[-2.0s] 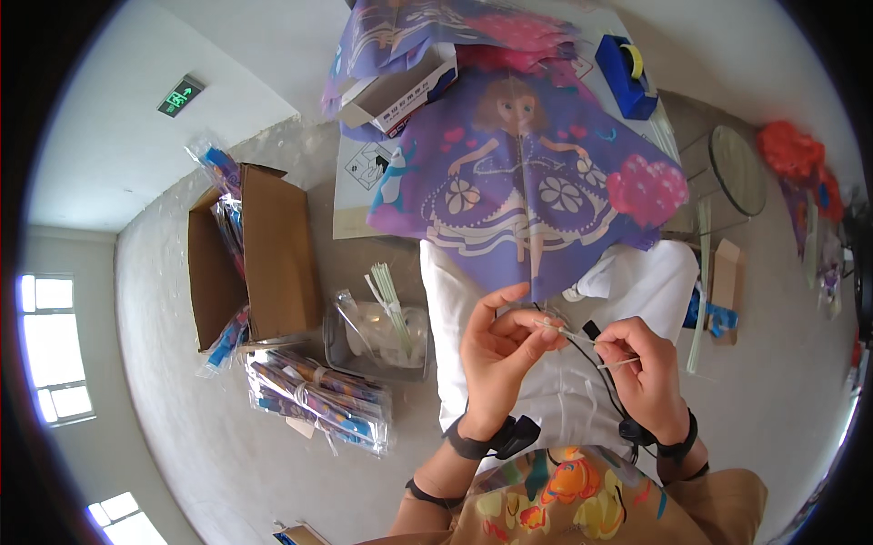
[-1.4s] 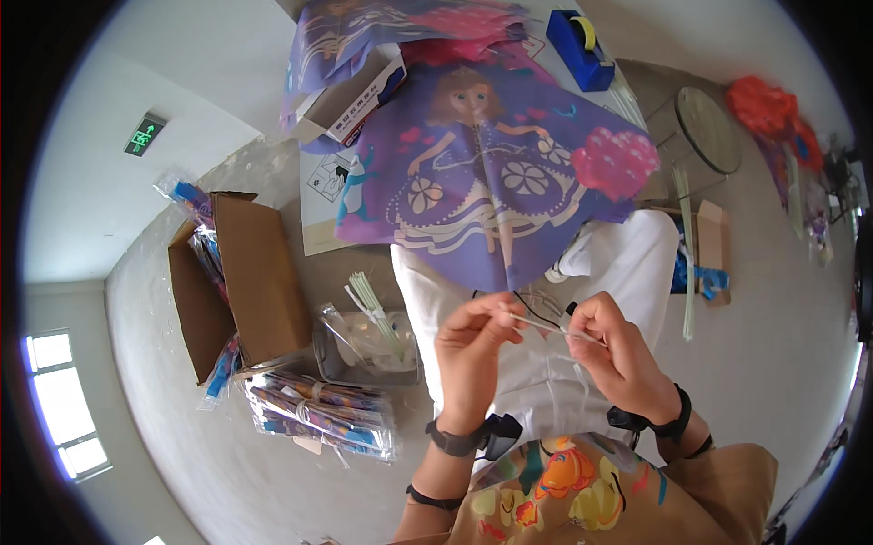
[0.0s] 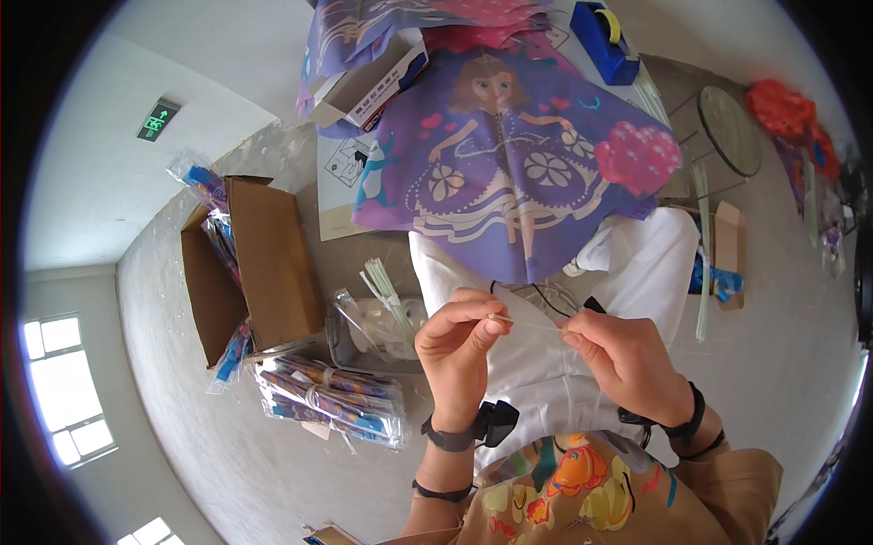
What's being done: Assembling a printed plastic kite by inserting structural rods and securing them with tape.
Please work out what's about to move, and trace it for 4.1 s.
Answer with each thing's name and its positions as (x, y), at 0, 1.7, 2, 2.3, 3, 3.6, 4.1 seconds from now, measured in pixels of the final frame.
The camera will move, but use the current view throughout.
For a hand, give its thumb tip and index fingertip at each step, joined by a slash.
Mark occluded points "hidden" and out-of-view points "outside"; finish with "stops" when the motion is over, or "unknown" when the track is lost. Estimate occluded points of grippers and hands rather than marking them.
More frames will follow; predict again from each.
thin white rod with plastic connector: (548, 327) (551, 323) (551, 326) (555, 320) (547, 279) (540, 247) (577, 110)
plain thin white rod: (546, 347) (564, 342) (564, 344) (573, 336) (577, 305) (580, 279) (435, 169)
left hand: (503, 323)/(495, 308) (503, 323)/(494, 307) (505, 325)/(497, 309) (500, 319)/(496, 310) (540, 313)/(535, 308) (532, 276)/(533, 263) (424, 154)/(431, 157)
right hand: (570, 339)/(573, 337) (591, 339)/(580, 327) (592, 341)/(583, 329) (606, 333)/(590, 323) (574, 286)/(572, 281) (549, 256)/(549, 233) (592, 122)/(590, 123)

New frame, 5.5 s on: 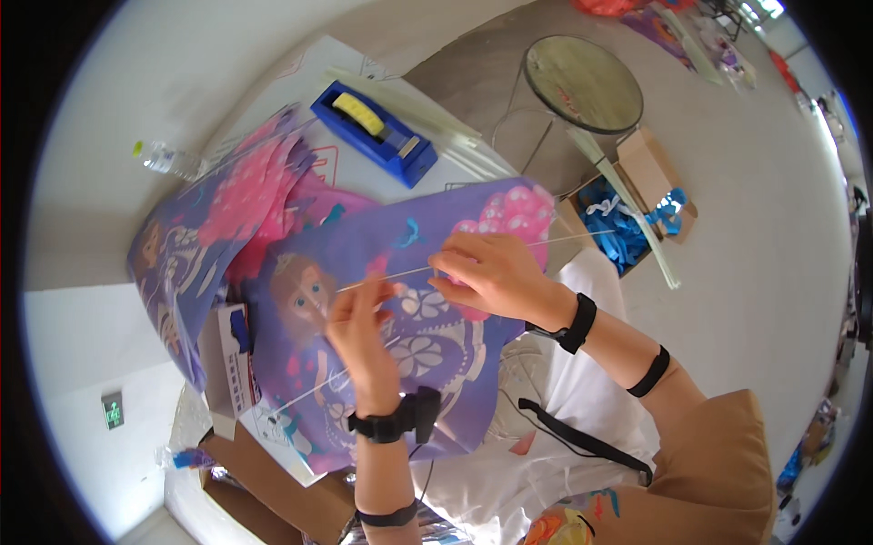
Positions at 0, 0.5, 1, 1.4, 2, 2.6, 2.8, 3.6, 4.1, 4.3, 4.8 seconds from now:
thin white rod with plastic connector: (443, 266) (459, 245) (428, 261) (418, 246) (428, 241) (419, 241) (418, 242) (428, 238) stops
purple princess kite sheet: (389, 327) (394, 326) (380, 353) stops
left hand: (371, 281)/(379, 280) (404, 322)/(373, 281) (378, 334)/(355, 303) (363, 311)/(341, 273) (362, 302)/(346, 262) stops
right hand: (442, 283)/(444, 269) (465, 260)/(470, 249) (446, 271)/(447, 257) (441, 250)/(442, 239) (448, 247)/(447, 234) (436, 245)/(435, 240) (436, 246)/(432, 239) (445, 240)/(440, 235) (447, 240)/(437, 237) (454, 236)/(443, 233) (452, 233)/(444, 232)

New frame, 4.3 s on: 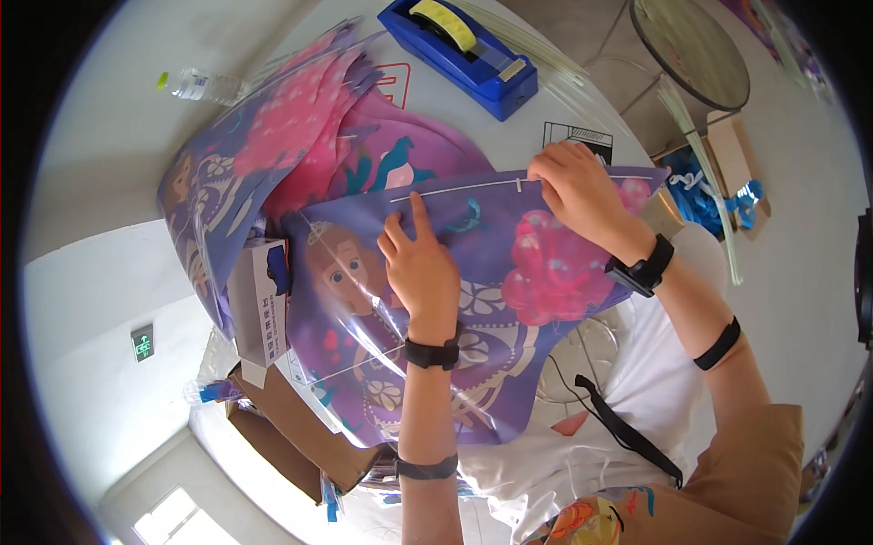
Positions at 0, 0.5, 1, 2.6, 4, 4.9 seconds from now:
long strip of clear tape: hidden hidden hidden (616, 127) (635, 221) (523, 157)
left hand: (426, 248)/(414, 197) (425, 246)/(413, 195) (513, 353)/(485, 294) (639, 177)/(619, 133) (487, 74)/(497, 78) (319, 169)/(322, 151)
right hand: (553, 183)/(542, 177) (552, 180)/(544, 177) (551, 183)/(545, 175) (649, 151)/(640, 126) (712, 340)/(707, 339) (703, 195)/(698, 192)

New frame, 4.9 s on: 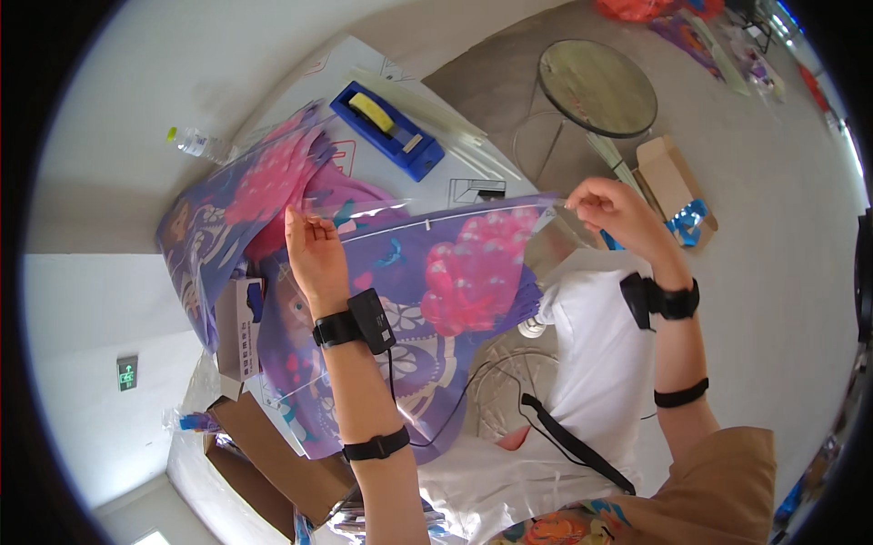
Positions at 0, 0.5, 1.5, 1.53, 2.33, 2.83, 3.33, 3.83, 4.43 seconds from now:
long strip of clear tape: (423, 202) (434, 217) (443, 220) (440, 222) (445, 220) (443, 220) (441, 221) stops
left hand: (292, 215)/(295, 203) (322, 237)/(321, 235) (336, 237)/(336, 239) (336, 238)/(336, 240) (337, 241)/(336, 243) (338, 241)/(337, 241) (338, 241)/(334, 241) (336, 246)/(325, 242) (441, 257)/(431, 223)
right hand: (583, 209)/(580, 209) (557, 213)/(560, 209) (559, 204)/(564, 195) (558, 204)/(564, 195) (554, 203)/(562, 194) (556, 206)/(562, 193) (558, 205)/(563, 194) (557, 199)/(557, 189) (448, 221)/(447, 223)

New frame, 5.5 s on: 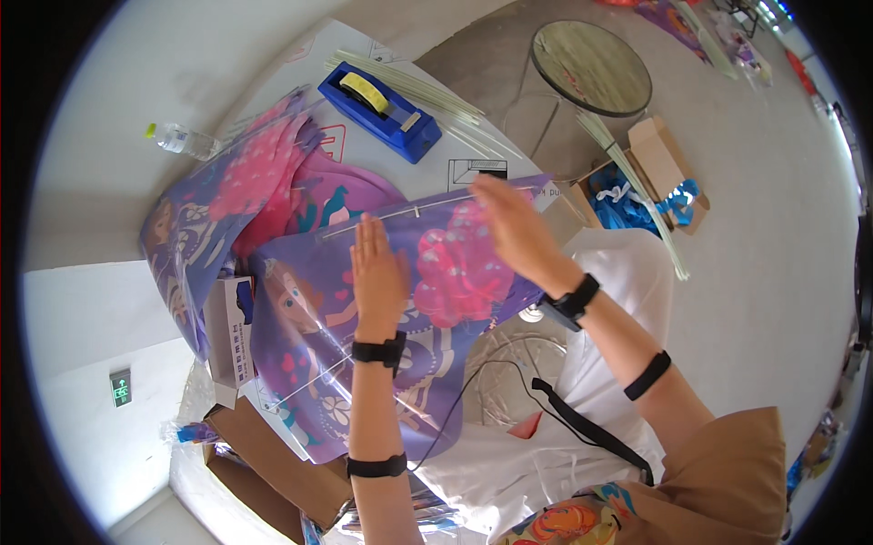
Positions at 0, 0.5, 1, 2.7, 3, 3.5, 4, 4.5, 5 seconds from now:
short piece of clear tape: hidden hidden hidden (409, 102) (421, 113) (457, 167) (475, 191) stops
left hand: (395, 253)/(373, 220) (416, 248)/(401, 213) (434, 236)/(413, 204) (451, 268)/(432, 262) stops
right hand: (491, 217)/(479, 190) (481, 235)/(482, 193) (445, 238)/(431, 206) (401, 101)/(412, 108) (416, 108)/(432, 114) (443, 145)/(446, 150) (470, 190)/(488, 173) (470, 191)/(492, 183) (471, 191)/(490, 184)

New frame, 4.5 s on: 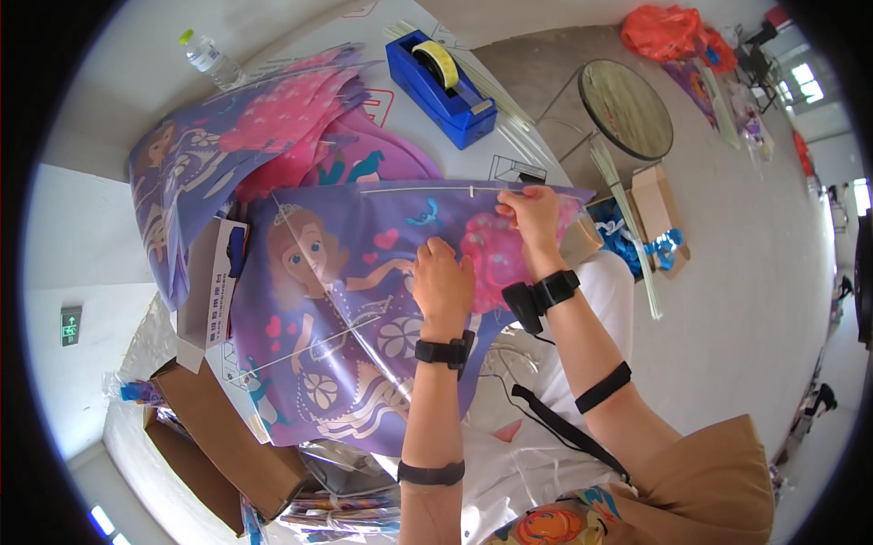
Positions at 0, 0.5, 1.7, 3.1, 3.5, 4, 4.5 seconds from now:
short piece of clear tape: hidden hidden hidden (465, 93) (486, 111) (492, 121) (480, 124)
left hand: (464, 260)/(446, 252) (466, 258)/(447, 252) (469, 251)/(445, 245) (466, 256)/(447, 253) (469, 254)/(451, 250) (467, 258)/(445, 251) (431, 204)/(427, 188)
right hand: (504, 191)/(523, 188) (504, 191)/(521, 189) (500, 179)/(506, 185) (463, 87)/(468, 100) (492, 105)/(500, 118) (494, 127)/(494, 137) (477, 124)/(473, 134)

